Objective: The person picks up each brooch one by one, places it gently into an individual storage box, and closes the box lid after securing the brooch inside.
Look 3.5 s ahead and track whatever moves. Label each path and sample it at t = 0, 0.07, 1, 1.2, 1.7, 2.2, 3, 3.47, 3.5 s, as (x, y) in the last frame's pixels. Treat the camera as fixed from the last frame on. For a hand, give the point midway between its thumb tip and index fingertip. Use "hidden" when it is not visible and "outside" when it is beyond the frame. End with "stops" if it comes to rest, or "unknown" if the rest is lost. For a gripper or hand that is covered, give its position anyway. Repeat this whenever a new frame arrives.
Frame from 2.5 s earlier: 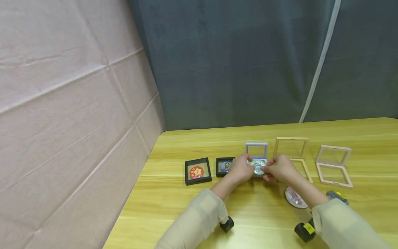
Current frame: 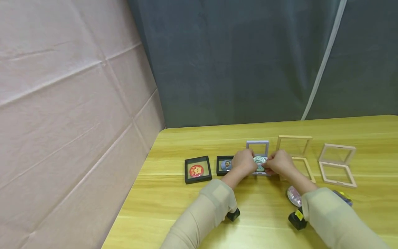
left hand: (255, 164) (255, 164) (256, 166) (256, 166) (257, 165) (255, 165) (249, 146) (253, 148) (253, 148)
right hand: (266, 168) (266, 168) (266, 168) (266, 168) (266, 167) (268, 170) (268, 179) stops

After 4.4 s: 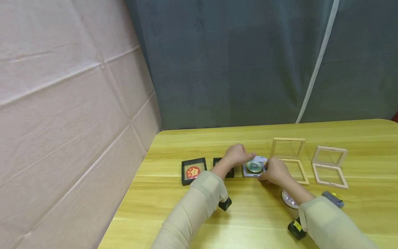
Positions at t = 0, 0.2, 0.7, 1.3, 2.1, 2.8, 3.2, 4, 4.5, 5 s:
round pink brooch: (291, 199) (291, 199) (291, 199) (291, 199) (291, 199) (291, 199) (291, 199) (293, 198) (294, 193) (294, 179)

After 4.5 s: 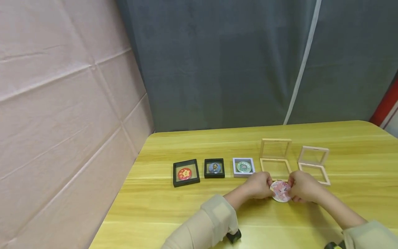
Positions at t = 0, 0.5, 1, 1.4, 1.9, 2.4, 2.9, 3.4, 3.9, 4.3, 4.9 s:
round pink brooch: (281, 191) (281, 177) (279, 163) (279, 162) (277, 166) stops
left hand: (273, 193) (275, 178) (273, 163) (270, 164) (269, 167) (269, 168) (269, 169) (270, 169) (271, 168) (271, 169) (266, 161)
right hand: (292, 194) (292, 180) (289, 168) (287, 168) (286, 173) (288, 173) (288, 173) (287, 173) (286, 173) (286, 172) (293, 175)

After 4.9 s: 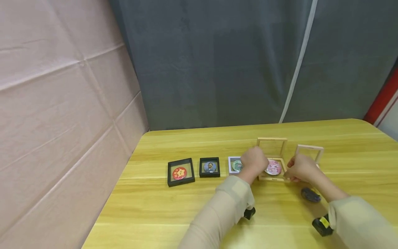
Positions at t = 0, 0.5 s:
left hand: (262, 160) (260, 146)

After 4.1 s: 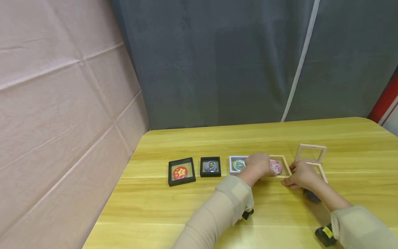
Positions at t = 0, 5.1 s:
blue and yellow brooch: (312, 196) (313, 170)
left hand: (273, 173) (310, 171)
right hand: (288, 180) (320, 174)

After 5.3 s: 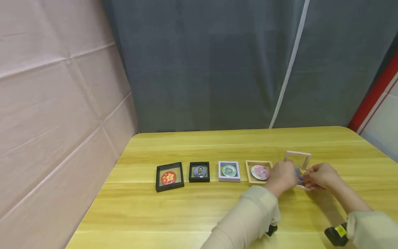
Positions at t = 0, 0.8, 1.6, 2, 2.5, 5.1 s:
pale pink storage box: (297, 170) (297, 170) (297, 170) (297, 170) (297, 170) (301, 179)

